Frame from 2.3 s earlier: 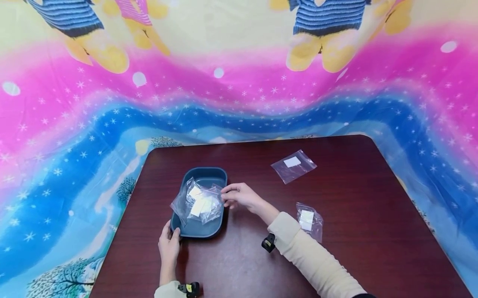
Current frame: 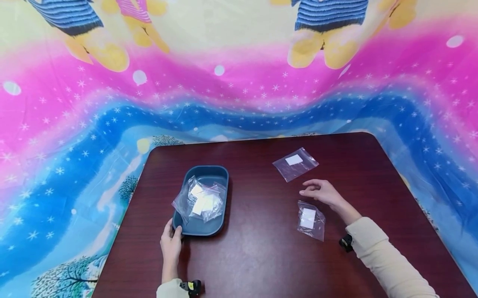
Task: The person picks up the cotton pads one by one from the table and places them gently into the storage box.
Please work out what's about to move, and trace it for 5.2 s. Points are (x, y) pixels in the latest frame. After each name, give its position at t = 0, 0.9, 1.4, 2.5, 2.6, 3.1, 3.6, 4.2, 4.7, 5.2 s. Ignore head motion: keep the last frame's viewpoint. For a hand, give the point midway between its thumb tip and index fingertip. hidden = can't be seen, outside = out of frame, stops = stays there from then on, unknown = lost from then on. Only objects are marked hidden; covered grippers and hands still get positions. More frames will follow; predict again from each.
cotton pad in crinkled clear bag: (310, 220) (309, 223) (310, 226) (285, 201) (282, 198) (267, 189) (248, 186) (223, 187) (211, 191) (207, 200)
right hand: (305, 189) (312, 210) (312, 214) (293, 191) (290, 189) (275, 179) (256, 175) (232, 177) (220, 181) (227, 178)

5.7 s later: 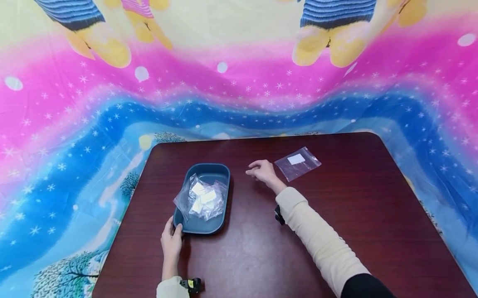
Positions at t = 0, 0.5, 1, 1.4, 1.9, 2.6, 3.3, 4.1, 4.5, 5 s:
cotton pad in flat clear zip bag: (298, 163) (298, 163) (298, 163) (294, 162) (292, 163) (290, 164) (291, 160) (282, 154) (274, 152) (259, 151)
right hand: (249, 170) (276, 161) (299, 149) (309, 149) (308, 160) (310, 165) (308, 156) (299, 147) (290, 145) (276, 142)

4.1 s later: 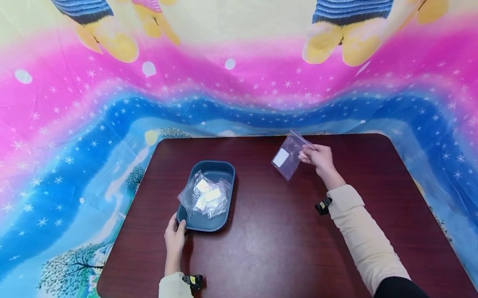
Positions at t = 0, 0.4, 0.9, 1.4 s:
cotton pad in flat clear zip bag: (290, 155) (281, 153) (267, 151) (242, 156)
right hand: (306, 147) (297, 145) (283, 142) (258, 145)

